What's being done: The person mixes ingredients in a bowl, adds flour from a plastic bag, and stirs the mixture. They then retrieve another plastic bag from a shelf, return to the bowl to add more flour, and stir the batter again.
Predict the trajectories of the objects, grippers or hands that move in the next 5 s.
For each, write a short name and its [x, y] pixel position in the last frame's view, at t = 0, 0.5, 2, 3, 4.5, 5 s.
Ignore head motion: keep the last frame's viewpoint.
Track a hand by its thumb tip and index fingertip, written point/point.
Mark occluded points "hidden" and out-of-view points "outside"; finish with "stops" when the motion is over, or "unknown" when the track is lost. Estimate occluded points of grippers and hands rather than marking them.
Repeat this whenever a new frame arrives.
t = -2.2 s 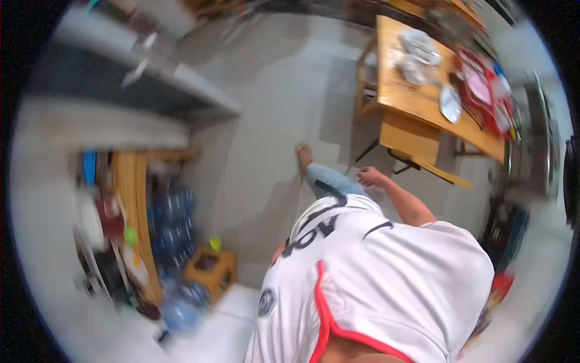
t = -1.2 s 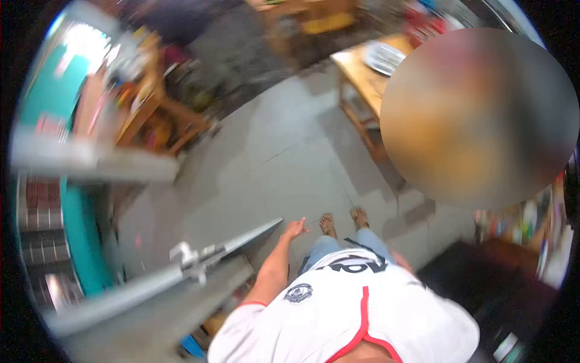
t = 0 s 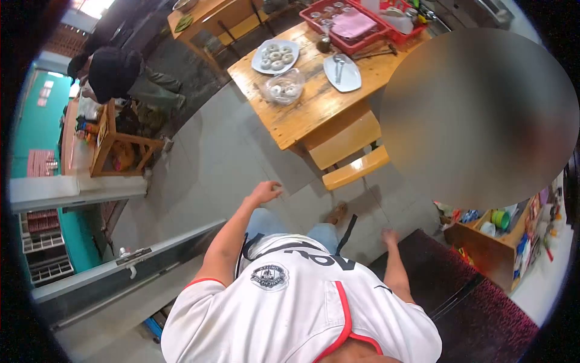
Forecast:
steel mixing bowl of flour batter: outside outside outside outside [262, 346] outside
metal spoon: hidden hidden outside outside [248, 357] outside
left hand: [277, 197]/[278, 188] [202, 199]/[207, 197] outside outside [248, 360]/[253, 357] outside
right hand: [382, 230]/[383, 234] [279, 179]/[282, 181] [191, 8]/[191, 10] [166, 110]/[167, 109] [210, 360]/[212, 358] outside

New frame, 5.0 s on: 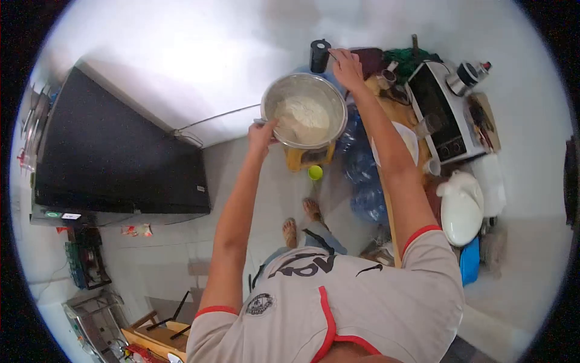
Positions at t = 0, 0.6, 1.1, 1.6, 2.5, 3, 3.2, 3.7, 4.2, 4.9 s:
steel mixing bowl of flour batter: [304, 111] [310, 93] [310, 94] [310, 99] [277, 175] [272, 197] [260, 202] [242, 213] [239, 207] [238, 196]
metal spoon: [276, 123] [284, 109] [287, 114] [287, 117] [301, 175] [298, 184] [270, 200] [240, 187] [236, 190] [267, 192]
left hand: [277, 120]/[272, 124] [286, 102]/[283, 107] [285, 103]/[281, 111] [287, 107]/[283, 116] [245, 195]/[256, 193] [239, 213]/[250, 210] [231, 225]/[243, 220] [225, 247]/[234, 240] [221, 241]/[230, 236] [221, 224]/[230, 219]
right hand: [338, 62]/[333, 51] [334, 55]/[323, 45] [333, 53]/[322, 44] [315, 68]/[310, 57] [308, 167]/[304, 165] [304, 174]/[302, 171] [278, 197]/[276, 194] [253, 184]/[252, 182] [248, 184]/[243, 186] [268, 185]/[269, 183]

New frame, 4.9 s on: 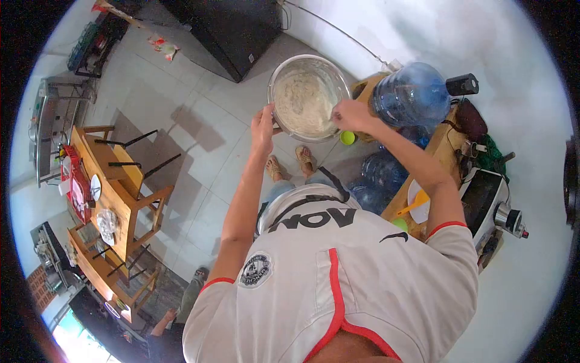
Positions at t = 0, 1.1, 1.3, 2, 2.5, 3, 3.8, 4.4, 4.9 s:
steel mixing bowl of flour batter: [309, 97] [345, 108] [342, 105] [356, 106] [362, 110] [366, 111] [371, 117] [366, 113] [398, 101]
metal spoon: [330, 119] [339, 98] [361, 113] [353, 128] [361, 130] [381, 103] [381, 97] [354, 121] [413, 125]
left hand: [271, 103]/[279, 107] [298, 103]/[305, 107] [298, 98]/[305, 102] [321, 98]/[325, 104] [324, 104]/[327, 109] [328, 103]/[331, 108] [343, 92]/[341, 100] [332, 102]/[334, 108] [365, 90]/[368, 94]
right hand: [337, 116]/[338, 114] [358, 109]/[352, 103] [369, 116]/[363, 111] [359, 132]/[360, 128] [370, 129]/[370, 128] [384, 117]/[382, 113] [389, 103]/[387, 98] [363, 124]/[364, 124] [416, 135]/[421, 126]

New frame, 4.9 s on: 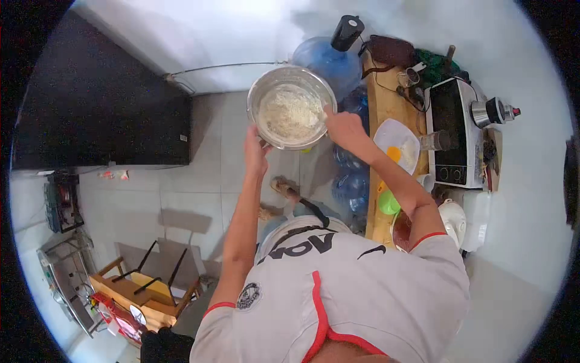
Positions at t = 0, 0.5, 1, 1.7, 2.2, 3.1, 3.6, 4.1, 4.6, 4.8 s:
steel mixing bowl of flour batter: [291, 107] [321, 79] [325, 71] [325, 74] [297, 97] [203, 154] [223, 133] [247, 112] [246, 116] [251, 118]
metal spoon: [323, 115] [352, 99] [359, 92] [359, 94] [326, 110] [203, 136] [231, 109] [258, 129] [270, 107] [255, 127]
left hand: [253, 126]/[263, 123] [280, 88]/[290, 89] [284, 78]/[295, 81] [283, 82]/[294, 85] [259, 112]/[269, 111] [183, 188]/[195, 181] [190, 162]/[201, 158] [211, 130]/[221, 131] [208, 120]/[221, 124] [211, 118]/[223, 124]
right hand: [332, 122]/[331, 109] [366, 36]/[368, 23] [361, 33]/[360, 21] [359, 32]/[359, 20] [341, 106]/[343, 94] [219, 135]/[216, 133] [248, 102]/[241, 102] [267, 125]/[269, 122] [272, 119]/[271, 114] [267, 134]/[267, 129]

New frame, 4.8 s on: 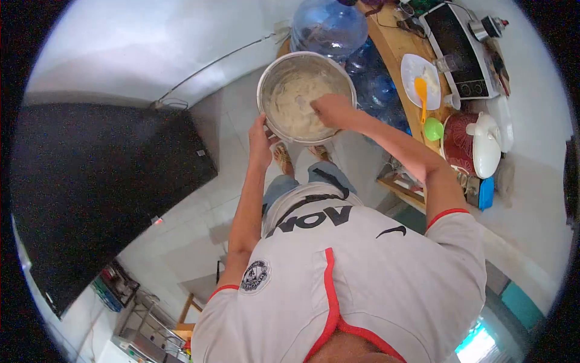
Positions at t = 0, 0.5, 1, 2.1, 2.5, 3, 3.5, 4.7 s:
steel mixing bowl of flour batter: [306, 97] [307, 95] [315, 100] [321, 101] [308, 99] [320, 98] [325, 102] [366, 75]
metal spoon: [308, 104] [324, 86] [316, 80] [297, 89] [325, 97] [322, 106] [330, 87] [363, 50]
left hand: [262, 114]/[274, 115] [261, 103]/[273, 105] [267, 95]/[278, 102] [277, 80]/[283, 90] [268, 85]/[274, 94] [274, 97]/[284, 101] [276, 100]/[288, 105] [328, 61]/[330, 71]
right hand: [324, 106]/[321, 102] [336, 96]/[325, 88] [326, 91]/[321, 84] [309, 96]/[300, 92] [339, 108]/[336, 102] [332, 107]/[334, 104] [336, 103]/[335, 96] [378, 58]/[371, 53]

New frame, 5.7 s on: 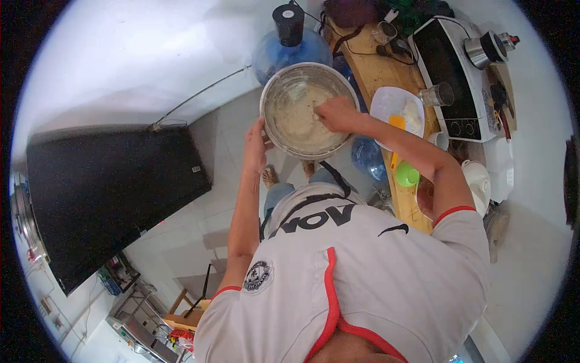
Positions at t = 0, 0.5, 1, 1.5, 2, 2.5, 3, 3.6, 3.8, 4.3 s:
steel mixing bowl of flour batter: [309, 111] [307, 110] [303, 110] [293, 106] [283, 105] [284, 105] [282, 109] [287, 104] [283, 104] [281, 96]
metal spoon: [314, 113] [322, 85] [317, 99] [297, 77] [289, 85] [288, 91] [291, 87] [300, 96] [295, 80] [302, 90]
left hand: [261, 119]/[272, 120] [259, 119]/[270, 120] [256, 120]/[267, 120] [244, 118]/[257, 119] [235, 118]/[247, 117] [235, 116]/[246, 117] [236, 115]/[247, 117] [240, 123]/[253, 121] [238, 125]/[251, 122] [238, 119]/[250, 124]
right hand: [328, 111]/[327, 108] [333, 99]/[334, 95] [329, 107]/[327, 104] [314, 85]/[303, 78] [303, 88]/[296, 83] [300, 96]/[295, 91] [301, 88]/[300, 84] [308, 95]/[310, 92] [315, 90]/[312, 87] [318, 82]/[319, 68]

